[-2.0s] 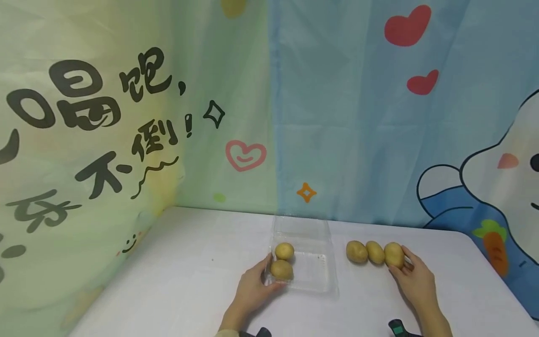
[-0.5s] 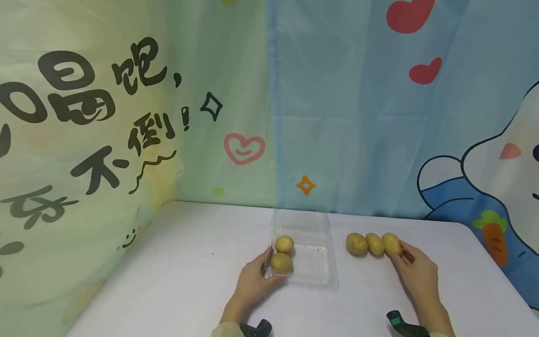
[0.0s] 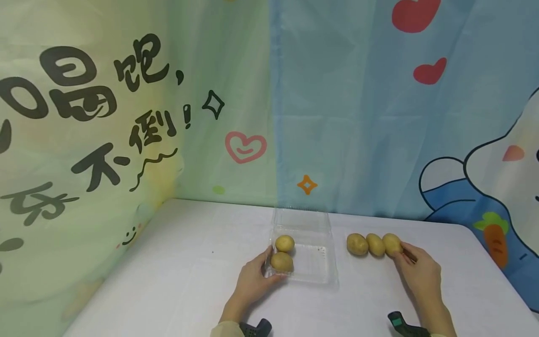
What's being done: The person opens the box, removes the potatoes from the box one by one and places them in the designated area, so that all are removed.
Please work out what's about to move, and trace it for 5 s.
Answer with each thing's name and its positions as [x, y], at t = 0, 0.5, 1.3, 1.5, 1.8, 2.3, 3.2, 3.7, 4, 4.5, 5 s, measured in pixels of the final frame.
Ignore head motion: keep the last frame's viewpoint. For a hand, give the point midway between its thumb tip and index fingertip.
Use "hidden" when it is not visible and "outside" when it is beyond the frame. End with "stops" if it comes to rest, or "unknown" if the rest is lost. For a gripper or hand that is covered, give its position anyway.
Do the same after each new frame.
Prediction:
right hand: [402, 244] [402, 246] [403, 241] [400, 237] [391, 231] [375, 229] [352, 232] [332, 235] [316, 233] [299, 239] [293, 242]

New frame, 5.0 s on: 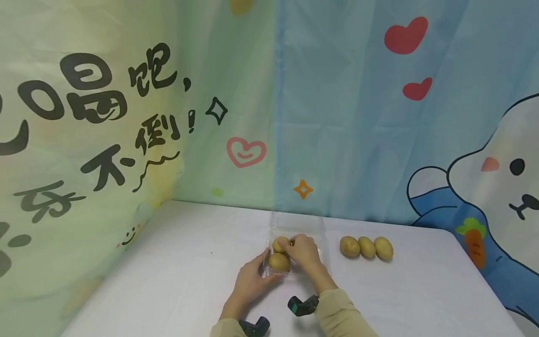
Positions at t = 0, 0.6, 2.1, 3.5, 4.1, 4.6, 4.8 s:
round yellow potato: [281, 244] [279, 245] [278, 244] [291, 248] [298, 249] [303, 251] [306, 254]
right hand: [290, 243] [286, 242] [283, 240] [294, 244] [299, 246] [304, 248] [307, 250]

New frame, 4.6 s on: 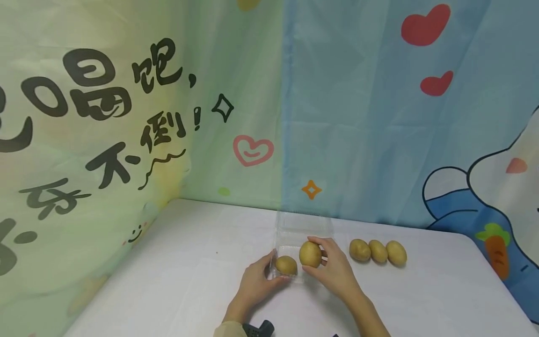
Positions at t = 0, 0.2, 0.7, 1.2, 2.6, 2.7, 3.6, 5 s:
round yellow potato: [310, 254] [313, 257] [323, 260] [325, 262] [357, 260] [361, 261] [394, 272] [398, 272]
right hand: [311, 250] [314, 253] [323, 254] [326, 255] [357, 255] [361, 255] [395, 265] [400, 265]

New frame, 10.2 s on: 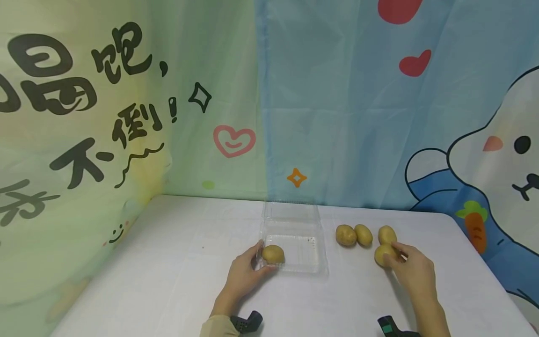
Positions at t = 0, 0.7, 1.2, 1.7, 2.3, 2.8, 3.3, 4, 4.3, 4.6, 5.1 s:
right hand: [393, 247] [386, 241] [370, 238] [340, 240] [303, 238] [285, 241] [283, 246] [278, 247] stops

